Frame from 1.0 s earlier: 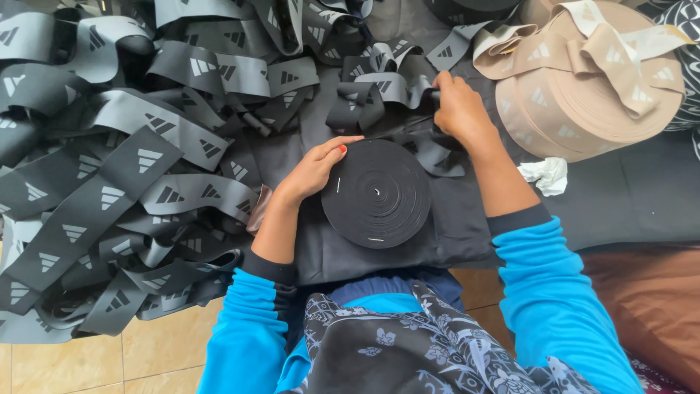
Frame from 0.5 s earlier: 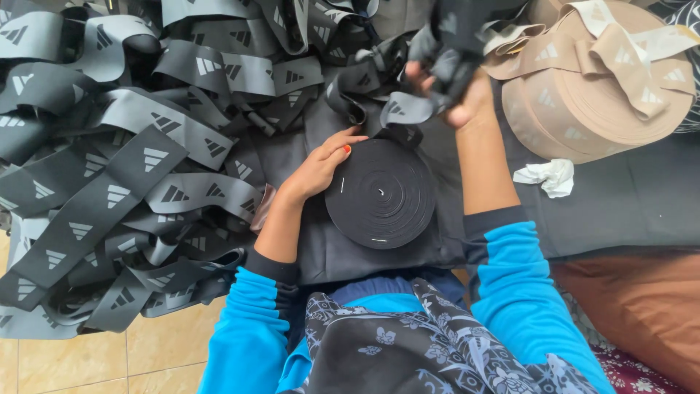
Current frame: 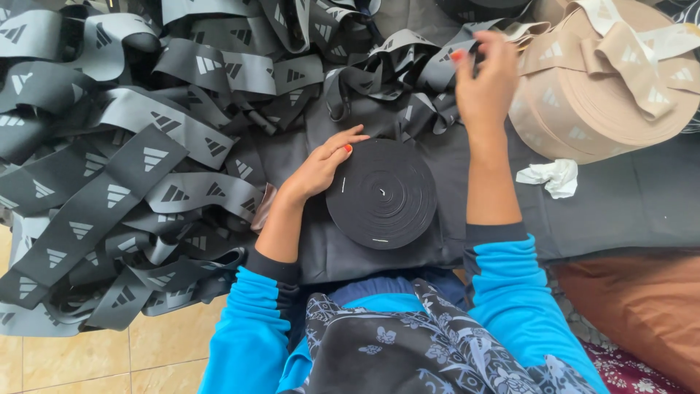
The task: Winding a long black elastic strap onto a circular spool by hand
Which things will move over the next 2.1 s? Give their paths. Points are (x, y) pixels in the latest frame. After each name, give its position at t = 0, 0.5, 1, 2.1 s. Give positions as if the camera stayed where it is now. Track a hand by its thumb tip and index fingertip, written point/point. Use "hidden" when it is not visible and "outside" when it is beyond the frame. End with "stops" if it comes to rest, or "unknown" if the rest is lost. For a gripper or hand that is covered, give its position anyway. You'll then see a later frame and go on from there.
black elastic strap with logos: (435, 74) (416, 76) (437, 65) (440, 61)
right hand: (460, 59)/(488, 34) (437, 90)/(438, 77) (467, 68)/(468, 57) (392, 161)/(408, 109)

